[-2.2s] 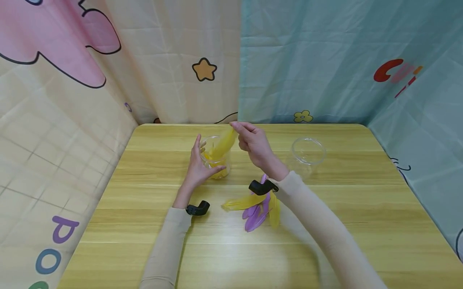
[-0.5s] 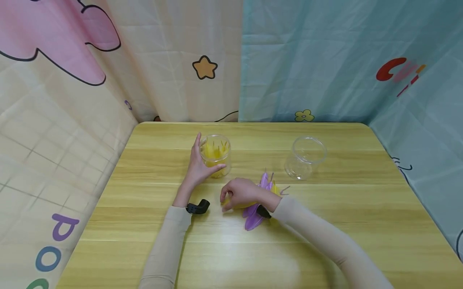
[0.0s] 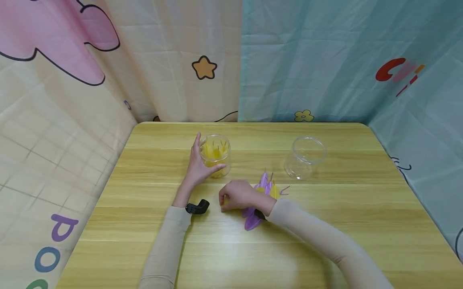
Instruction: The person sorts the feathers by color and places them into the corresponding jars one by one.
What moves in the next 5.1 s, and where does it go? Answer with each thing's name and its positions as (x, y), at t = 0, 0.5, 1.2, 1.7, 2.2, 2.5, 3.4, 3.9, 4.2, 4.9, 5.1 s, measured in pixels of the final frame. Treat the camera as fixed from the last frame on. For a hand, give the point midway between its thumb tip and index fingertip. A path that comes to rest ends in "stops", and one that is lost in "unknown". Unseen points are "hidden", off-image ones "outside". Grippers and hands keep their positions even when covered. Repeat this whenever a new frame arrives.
yellow feather: (245, 198) (247, 196) (228, 169) (216, 146) (215, 150) (214, 156) hidden hidden hidden hidden hidden
yellow feather: (274, 193) (274, 193) (274, 193) (274, 193) (274, 193) (274, 193) (274, 193) (274, 193) (274, 205) (276, 203) (271, 194)
right hand: (220, 209) (220, 207) (219, 163) (228, 128) (218, 139) (217, 142) (265, 173) (274, 186) (271, 188) (275, 184) (271, 175)

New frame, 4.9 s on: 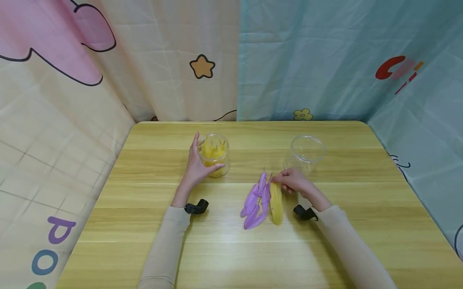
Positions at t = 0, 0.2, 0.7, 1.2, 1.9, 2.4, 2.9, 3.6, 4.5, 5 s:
yellow feather: (276, 202) (271, 194) (250, 162) (224, 143) (213, 148) (214, 155) hidden hidden hidden hidden
right hand: (275, 184) (271, 175) (257, 141) (236, 125) (217, 135) (224, 140) (267, 130) (326, 136) (311, 152) (306, 155)

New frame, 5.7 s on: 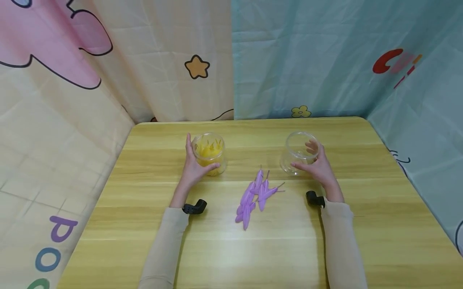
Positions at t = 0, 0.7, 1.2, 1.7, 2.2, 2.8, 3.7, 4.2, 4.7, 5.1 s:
purple feather: (258, 181) (258, 181) (258, 181) (258, 183) (258, 183) (272, 154) (296, 165) stops
left hand: (202, 149) (257, 161) (260, 170) (256, 171) (254, 173) (269, 139) (288, 137) (279, 164) (278, 184) (276, 183)

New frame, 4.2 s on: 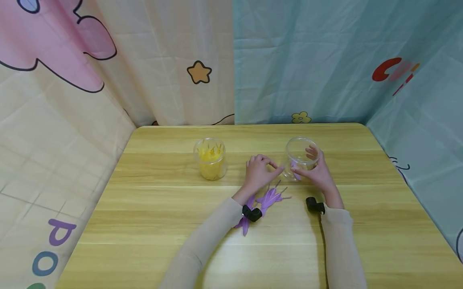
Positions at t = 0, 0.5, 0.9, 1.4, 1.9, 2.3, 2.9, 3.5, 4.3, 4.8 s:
purple feather: (269, 197) (269, 197) (267, 201) (266, 198) (270, 188) (283, 166) (296, 146) (295, 165) stops
left hand: (279, 169) (278, 189) (277, 188) (275, 186) (274, 172) (281, 148) (287, 133) (282, 149) (277, 193) (275, 194)

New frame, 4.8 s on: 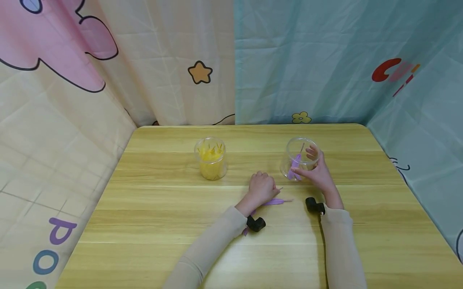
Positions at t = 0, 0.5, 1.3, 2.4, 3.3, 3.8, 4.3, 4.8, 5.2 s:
purple feather: (268, 200) (265, 207) (285, 170) (292, 169) stops
left hand: (275, 194) (273, 193) (285, 156) (292, 144) (289, 195) (287, 194) (284, 192) stops

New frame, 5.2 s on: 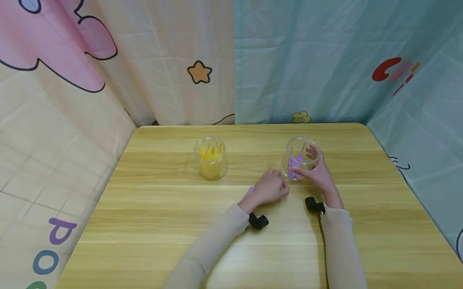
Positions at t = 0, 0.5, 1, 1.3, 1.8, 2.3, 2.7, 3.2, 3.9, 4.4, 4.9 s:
purple feather: hidden (290, 164) (294, 143) (292, 167) (292, 167) hidden hidden hidden hidden hidden hidden
purple feather: (250, 193) (250, 193) (250, 193) (250, 193) (250, 193) (250, 193) (255, 199) (268, 179) (281, 160) (293, 142) (294, 163)
left hand: (285, 190) (291, 145) (288, 131) (288, 142) (269, 175) (267, 189) (265, 188) (265, 185) (285, 143) (290, 128) (293, 140)

